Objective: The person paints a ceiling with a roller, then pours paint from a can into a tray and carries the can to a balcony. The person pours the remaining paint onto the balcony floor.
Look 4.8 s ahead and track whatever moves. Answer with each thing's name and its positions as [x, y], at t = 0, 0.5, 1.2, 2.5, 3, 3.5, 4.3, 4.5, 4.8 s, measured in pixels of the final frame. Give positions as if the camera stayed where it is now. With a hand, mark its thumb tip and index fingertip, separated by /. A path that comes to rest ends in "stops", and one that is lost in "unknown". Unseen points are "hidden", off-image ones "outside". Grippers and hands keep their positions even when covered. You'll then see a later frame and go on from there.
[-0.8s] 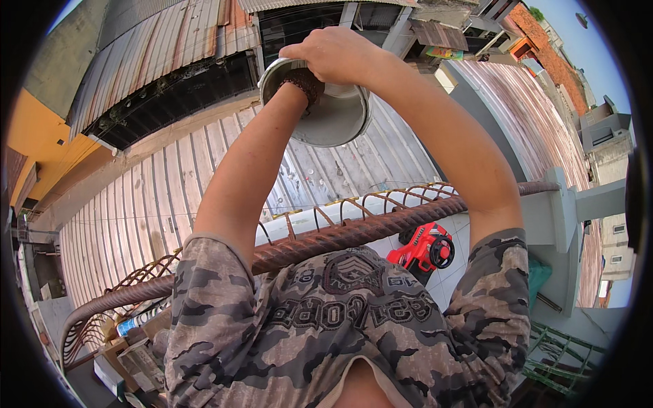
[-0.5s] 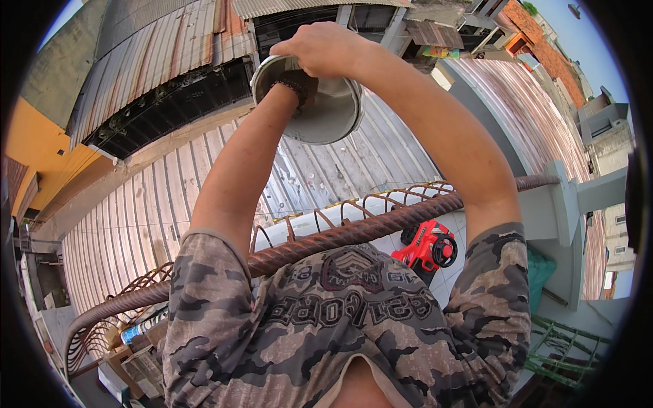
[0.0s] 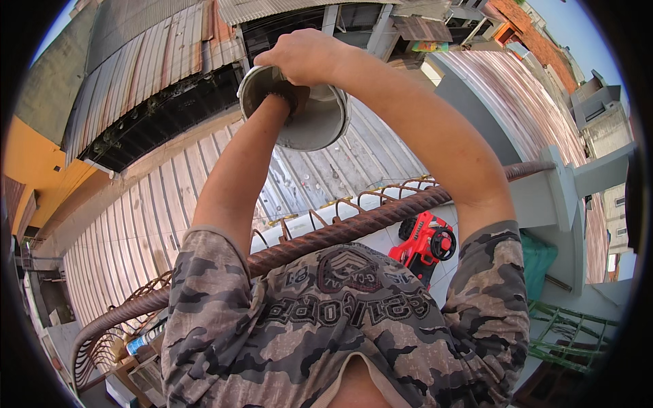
black-labeled paint bucket: [294, 104] [298, 102] [364, 92] [331, 97] [328, 95] [296, 68] [282, 68] stops
left hand: [299, 93]/[301, 84] [301, 97]/[304, 90] [211, 157]/[212, 156] [163, 164]/[159, 167] [239, 158]/[235, 150] [267, 127]/[275, 93] [270, 132]/[282, 104] [262, 121]/[264, 97] [270, 128]/[276, 103]
right hand: [289, 67]/[267, 66] [295, 64]/[274, 62] [333, 71]/[334, 70] [310, 81]/[317, 81] [291, 80]/[297, 79] [251, 78]/[257, 76] [244, 77]/[249, 76] [247, 75]/[251, 74] [248, 72]/[255, 72]

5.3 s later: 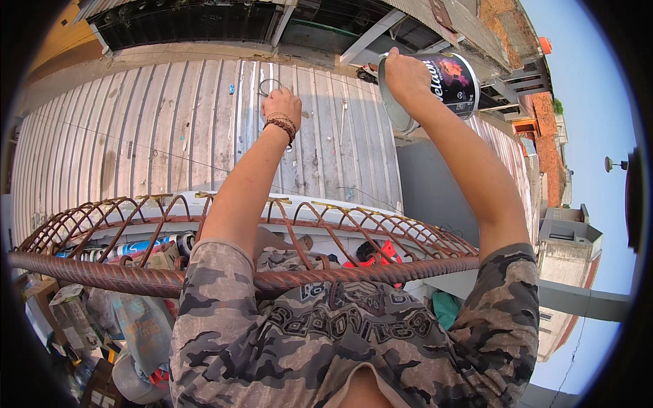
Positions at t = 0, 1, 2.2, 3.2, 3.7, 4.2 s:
black-labeled paint bucket: [428, 90] [443, 170] [397, 380] outside outside outside
left hand: [290, 109]/[287, 104] [259, 162]/[244, 131] [313, 97]/[305, 98] [257, 243]/[249, 236] [284, 252]/[276, 246] [269, 275]/[263, 268]
right hand: [395, 65]/[398, 59] [465, 202]/[463, 201] [384, 401]/[382, 398] outside outside outside

